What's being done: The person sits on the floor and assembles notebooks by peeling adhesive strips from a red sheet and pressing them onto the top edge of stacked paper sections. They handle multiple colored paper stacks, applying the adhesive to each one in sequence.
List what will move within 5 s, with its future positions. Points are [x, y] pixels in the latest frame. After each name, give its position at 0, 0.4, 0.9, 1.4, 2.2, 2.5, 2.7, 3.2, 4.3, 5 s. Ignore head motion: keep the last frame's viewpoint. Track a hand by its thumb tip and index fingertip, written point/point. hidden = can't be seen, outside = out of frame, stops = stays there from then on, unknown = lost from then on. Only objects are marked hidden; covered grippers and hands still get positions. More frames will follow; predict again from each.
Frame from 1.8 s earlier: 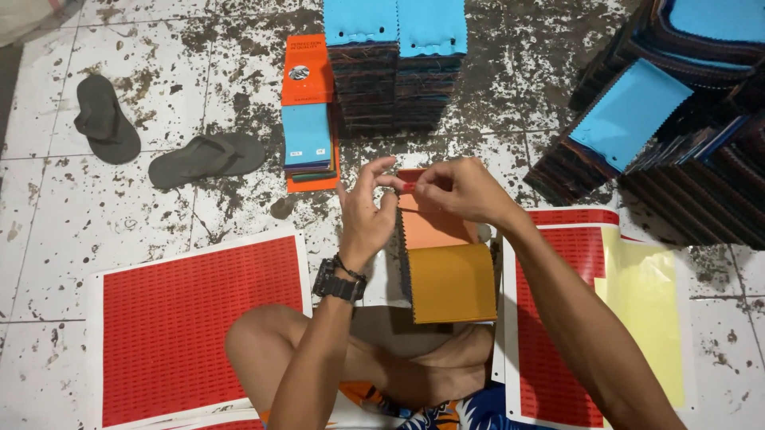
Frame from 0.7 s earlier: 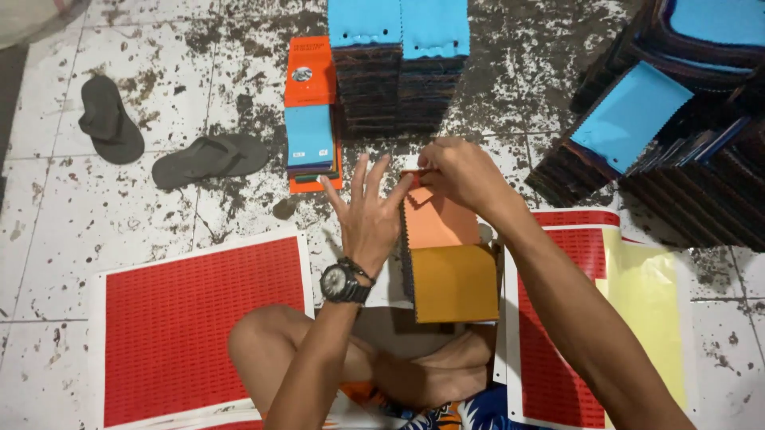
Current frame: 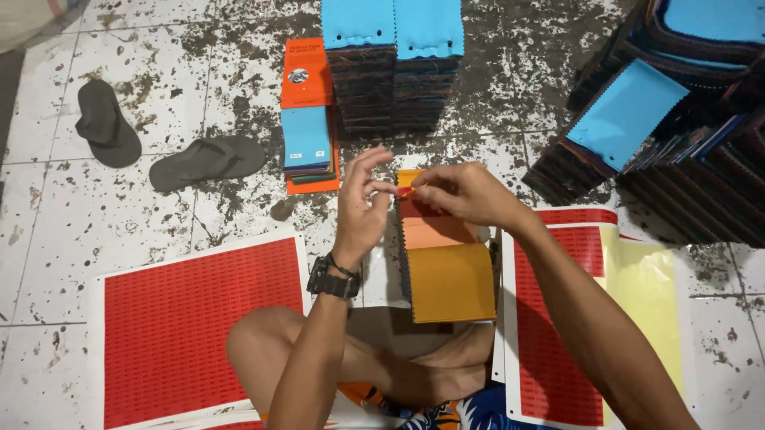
small red sticker: hidden hidden hidden hidden hidden [381, 216] [379, 218] hidden hidden [410, 206]
left hand: [380, 196]/[391, 154] [379, 198]/[391, 157] [383, 193]/[397, 161] [383, 197]/[406, 185] [366, 188]/[362, 148] [385, 185]/[392, 151] [381, 182]/[389, 153] [378, 200]/[394, 188] [376, 176]/[379, 161] [402, 151]/[413, 140]
right hand: [422, 197]/[413, 192] [420, 195]/[417, 192] [418, 185]/[413, 183] [414, 188]/[415, 185] [430, 220]/[430, 216] [424, 204]/[421, 203] [422, 202]/[421, 202] [420, 184]/[419, 183] [436, 192]/[435, 196] [417, 210]/[412, 206]

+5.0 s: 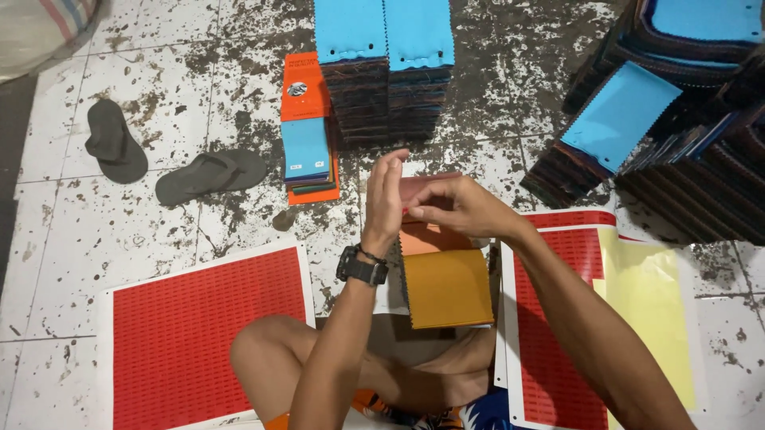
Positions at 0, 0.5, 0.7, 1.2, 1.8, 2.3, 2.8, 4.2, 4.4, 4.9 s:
small red sticker: [405, 211] [405, 185] [403, 183] [405, 184] hidden hidden hidden hidden hidden hidden
left hand: [395, 158]/[407, 147] [375, 192]/[384, 184] [385, 200]/[395, 191] [381, 200]/[398, 181] [387, 207]/[404, 194] [380, 206]/[402, 191] [382, 211]/[407, 193] [400, 203]/[396, 194] stops
right hand: [411, 215]/[407, 211] [411, 191]/[412, 191] [410, 190]/[412, 190] [423, 187]/[424, 176] [449, 231]/[431, 205] [437, 197]/[432, 195] [452, 300]/[459, 304] [446, 333]/[426, 279] [446, 327]/[435, 285] [444, 290]/[446, 288]

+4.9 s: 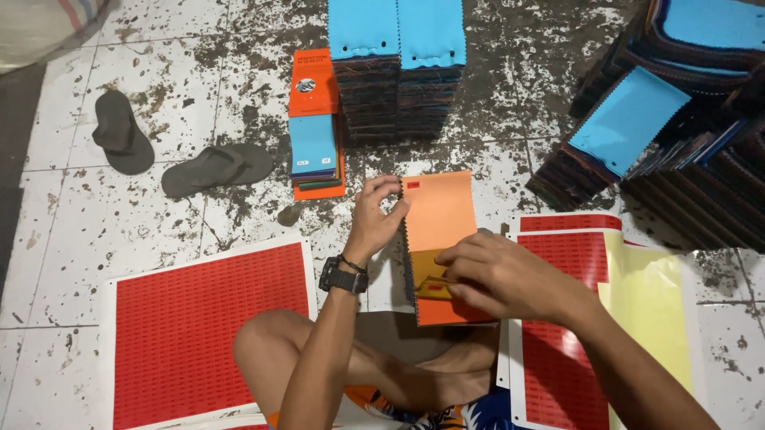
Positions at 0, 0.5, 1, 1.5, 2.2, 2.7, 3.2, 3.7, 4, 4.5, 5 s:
left hand: [408, 201]/[404, 194] [393, 188]/[407, 190] [399, 193]/[406, 192] [407, 197]/[405, 194] [406, 197]/[405, 195] [397, 195]/[407, 193] [410, 204]/[406, 197] [412, 201]/[405, 197] [421, 203]/[415, 194] [406, 211]/[413, 194] [410, 208]/[410, 172]
right hand: [450, 288]/[451, 286] [426, 178]/[428, 180] [434, 189]/[428, 179] [433, 193]/[432, 181] [447, 316]/[434, 285] [422, 194]/[422, 168] [450, 202]/[443, 192] [457, 319]/[441, 281] [450, 224]/[442, 183] [464, 304]/[456, 294] [455, 209]/[452, 185]

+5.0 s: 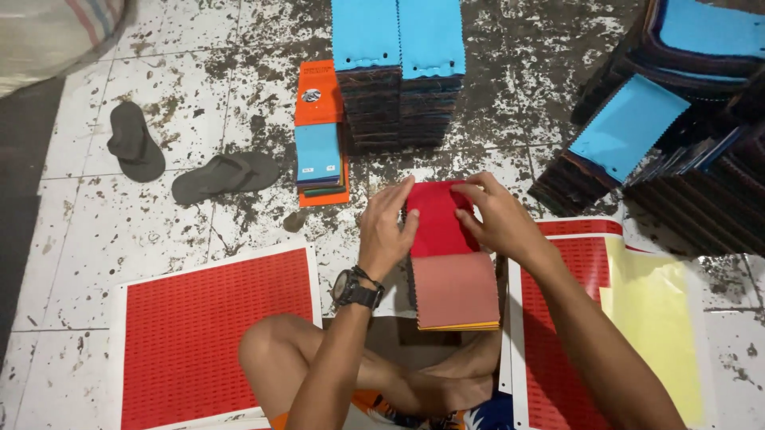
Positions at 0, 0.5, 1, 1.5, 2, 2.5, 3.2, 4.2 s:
red sticker sheet with exposed yellow backing: [605, 332] [605, 332] [605, 332] [605, 332] [616, 340] [613, 339] [614, 342] [621, 341]
left hand: [412, 214]/[412, 179] [406, 211]/[409, 193] [583, 353]/[591, 354] [593, 342]/[594, 303] [586, 329]/[587, 290] [584, 332]/[593, 287] [591, 335]/[598, 286] [572, 293]/[562, 278]
right hand: [456, 215]/[454, 192] [506, 218]/[500, 199] [625, 315]/[620, 303] [615, 325]/[622, 311] [598, 298]/[610, 296] [593, 299]/[603, 297] [602, 303]/[610, 297] [627, 312]/[626, 297]

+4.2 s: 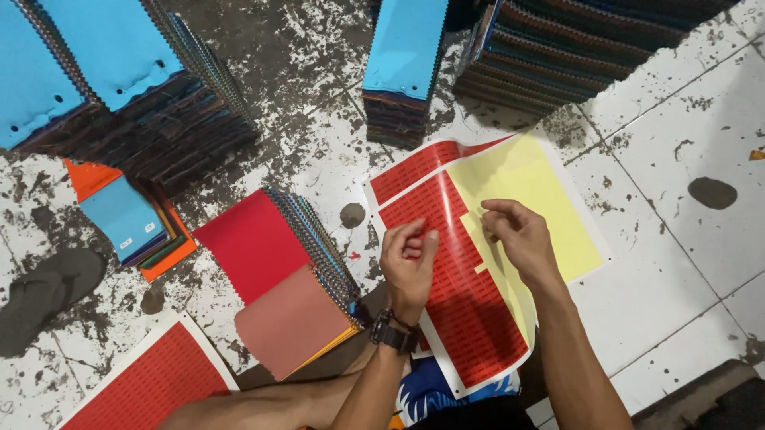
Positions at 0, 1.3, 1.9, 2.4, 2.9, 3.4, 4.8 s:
left hand: [434, 233]/[423, 221] [465, 225]/[427, 183] [436, 239]/[415, 200] [439, 245]/[422, 205] [477, 244]/[465, 189] [465, 240]/[475, 209] [447, 200]/[410, 151]
right hand: [488, 222]/[484, 207] [468, 228]/[462, 212] [452, 255]/[460, 240] [479, 249]/[475, 234] [487, 255]/[472, 236] [495, 237]/[482, 216] [453, 205]/[464, 195]

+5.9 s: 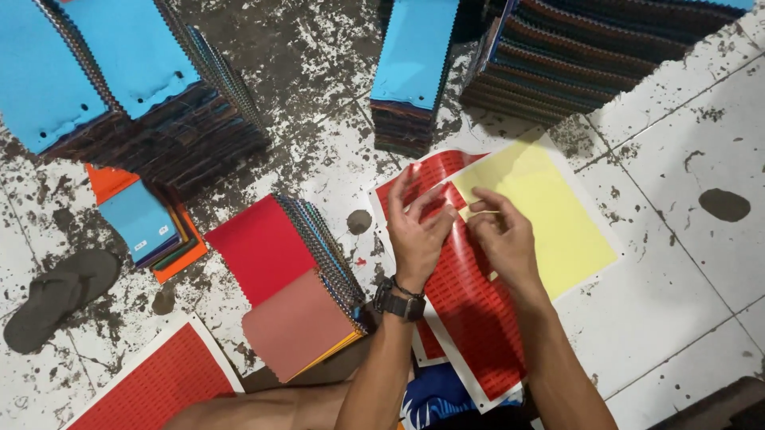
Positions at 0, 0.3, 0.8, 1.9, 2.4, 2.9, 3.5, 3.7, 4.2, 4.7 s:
small red sticker: hidden hidden hidden hidden hidden [243, 296] [222, 290] [223, 285] [241, 242] [223, 225]
left hand: [456, 213]/[405, 170] [449, 197]/[416, 149] [454, 190]/[419, 156] [448, 204]/[413, 160] [412, 201]/[424, 181] [169, 315]/[278, 309] [152, 301]/[228, 290] [146, 299]/[226, 290] [191, 283]/[196, 264] [221, 259]/[218, 247]
right hand: [476, 222]/[475, 196] [457, 212]/[466, 202] [473, 207]/[480, 205] [461, 210]/[471, 199] [488, 210]/[483, 189] [309, 265]/[302, 252] [250, 278]/[249, 277] [251, 272]/[253, 270] [247, 243]/[252, 239] [232, 225]/[237, 224]

